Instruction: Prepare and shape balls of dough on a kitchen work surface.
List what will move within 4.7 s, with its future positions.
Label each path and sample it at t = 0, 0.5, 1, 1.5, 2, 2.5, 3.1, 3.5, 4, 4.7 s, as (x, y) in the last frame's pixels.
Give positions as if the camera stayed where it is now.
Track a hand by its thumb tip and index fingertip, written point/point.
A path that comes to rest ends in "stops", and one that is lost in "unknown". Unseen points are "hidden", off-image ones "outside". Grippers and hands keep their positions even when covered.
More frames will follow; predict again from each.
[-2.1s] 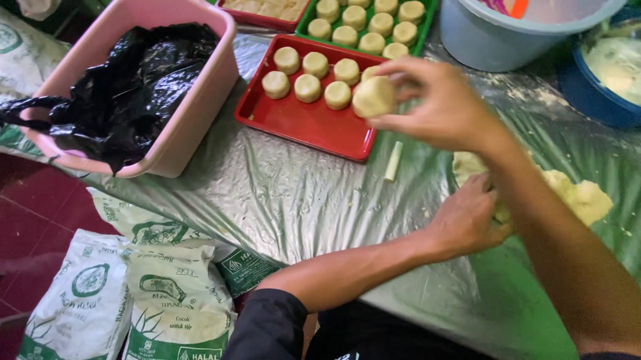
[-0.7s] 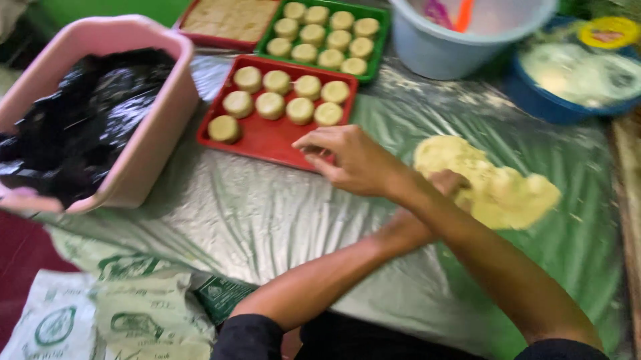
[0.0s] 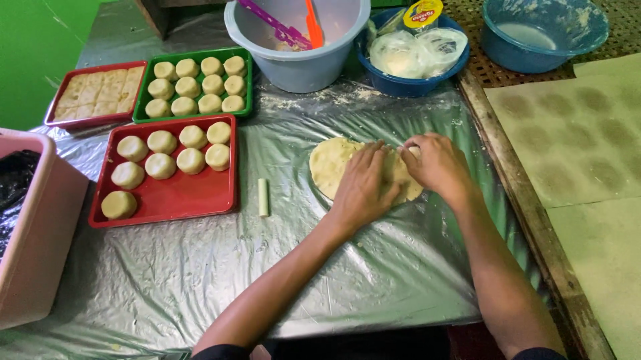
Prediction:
ball of dough: hidden hidden hidden (437, 138) (377, 145) (356, 152) (360, 162) (360, 162) (359, 160) (367, 159)
left hand: (398, 184)/(388, 150) (402, 191)/(390, 147) (403, 187)/(391, 150) (402, 187)/(390, 156) (371, 145)/(371, 126) (367, 144)/(372, 135) (369, 141)/(375, 164) (371, 144)/(376, 164) (375, 147)/(379, 165) (360, 131)/(374, 143)
right hand: (403, 151)/(409, 151) (397, 139)/(415, 156) (403, 135)/(419, 160) (441, 107)/(432, 136) (393, 149)/(380, 130) (401, 140)/(403, 131) (399, 173)/(395, 159) (408, 163)/(404, 149) (416, 148)/(415, 132) (390, 160)/(382, 136)

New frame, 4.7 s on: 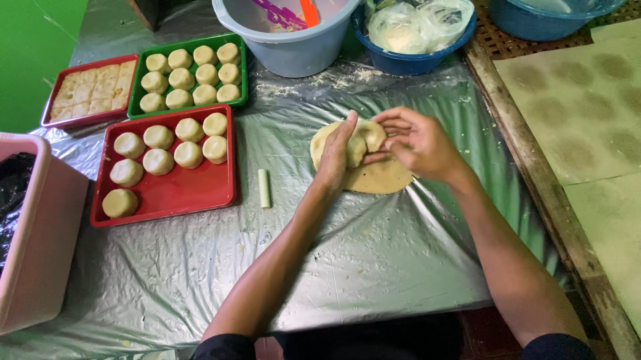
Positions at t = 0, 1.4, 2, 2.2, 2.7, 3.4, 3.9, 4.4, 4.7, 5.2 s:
ball of dough: (363, 143) (363, 156) (407, 145) (359, 151) (353, 159) (348, 154) (391, 144) (360, 156) (351, 151) (346, 154)
left hand: (353, 113)/(370, 125) (322, 112)/(388, 124) (347, 124)/(377, 124) (340, 127)/(362, 115) (360, 136)/(377, 131) (331, 127)/(354, 135) (326, 125)/(365, 138) (341, 127)/(363, 117) (376, 148)/(382, 143) (371, 137)/(365, 161)
right hand: (387, 143)/(377, 118) (351, 143)/(355, 125) (389, 117)/(385, 155) (369, 143)/(355, 131) (351, 157)/(364, 101) (353, 165)/(350, 132) (373, 128)/(368, 119) (368, 144)/(349, 145) (357, 146)/(341, 112) (367, 160)/(356, 119)

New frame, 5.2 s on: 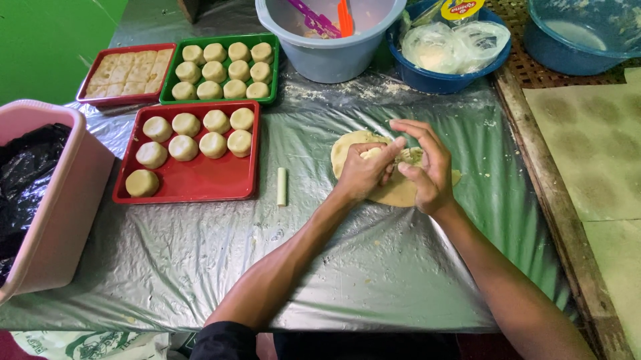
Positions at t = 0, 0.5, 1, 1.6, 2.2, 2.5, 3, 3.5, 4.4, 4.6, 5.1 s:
ball of dough: (373, 158) (374, 163) (374, 161) (369, 162) (372, 161) (373, 161) (372, 161) (370, 161) (399, 154) (421, 161) (435, 159)
left hand: (400, 144)/(390, 167) (395, 162)/(387, 171) (387, 160)/(382, 164) (375, 140)/(379, 164) (374, 139)/(374, 161) (375, 142)/(378, 159) (373, 140)/(373, 159) (367, 137)/(377, 155) (375, 131)/(403, 128) (360, 123)/(400, 120) (365, 127)/(394, 127)
right hand: (397, 165)/(389, 124) (385, 158)/(379, 146) (380, 153)/(380, 149) (426, 128)/(422, 124) (396, 152)/(400, 155) (405, 141)/(403, 137) (410, 136)/(407, 130) (414, 134)/(407, 131) (382, 163)/(390, 126) (402, 143)/(399, 130) (422, 126)/(414, 165)

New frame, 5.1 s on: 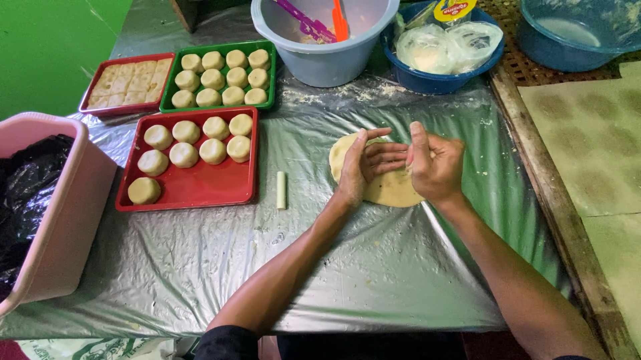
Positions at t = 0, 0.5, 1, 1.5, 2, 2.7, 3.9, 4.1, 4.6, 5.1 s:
ball of dough: (429, 160) (372, 163) (362, 156) (388, 160) (433, 165) (382, 162) (344, 214) (358, 207) (368, 204) (365, 211)
left hand: (359, 131)/(388, 130) (377, 134)/(396, 126) (382, 131)/(380, 166) (353, 126)/(402, 141) (334, 115)/(396, 123) (409, 150)/(412, 153) (339, 191)/(326, 143) (318, 180)/(334, 146) (341, 209)/(341, 145) (344, 215)/(337, 152)
right hand: (415, 128)/(408, 166) (374, 158)/(367, 132) (388, 157)/(389, 127) (369, 162)/(372, 138) (420, 140)/(415, 169) (375, 169)/(391, 111) (321, 233)/(310, 160) (366, 168)/(342, 123) (387, 151)/(362, 99) (379, 180)/(360, 103)

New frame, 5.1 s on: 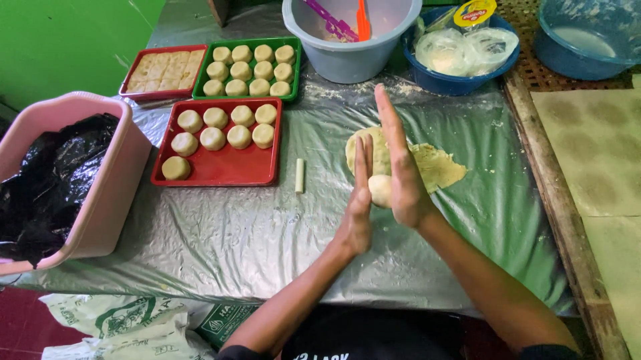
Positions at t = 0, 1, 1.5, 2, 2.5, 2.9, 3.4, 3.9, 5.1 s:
ball of dough: (382, 190) (388, 187) (389, 184) (386, 179) (376, 175) (362, 176) (348, 166) (367, 169) (368, 174)
left hand: (362, 191)/(356, 137) (404, 221)/(364, 136) (406, 217)/(369, 132) (379, 196)/(366, 127) (359, 177)/(362, 136) (362, 139)/(381, 164) (346, 138)/(364, 157) (371, 168)/(370, 166) (367, 166)/(352, 152)
right hand: (398, 155)/(382, 89) (414, 129)/(387, 94) (413, 129)/(384, 100) (415, 124)/(386, 90) (391, 132)/(371, 92) (373, 162)/(352, 108) (347, 182)/(346, 154) (352, 183)/(344, 149) (352, 181)/(350, 164)

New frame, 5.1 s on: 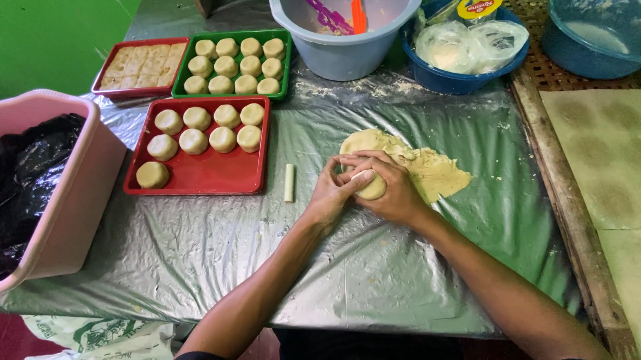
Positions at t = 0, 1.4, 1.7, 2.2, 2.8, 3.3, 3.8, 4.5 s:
ball of dough: (369, 184) (372, 185) (368, 186) (363, 181) (357, 172) (360, 175) (370, 187) (368, 188)
left hand: (368, 175)/(352, 158) (375, 182)/(358, 148) (379, 190)/(356, 145) (367, 173)/(345, 143) (362, 173)/(341, 145) (370, 183)/(342, 141) (379, 196)/(342, 143) (368, 177)/(350, 147)
right hand: (352, 192)/(350, 175) (356, 194)/(354, 184) (355, 199)/(349, 174) (349, 196)/(347, 164) (356, 192)/(349, 158) (357, 194)/(350, 161) (356, 200)/(350, 179) (350, 198)/(347, 174)

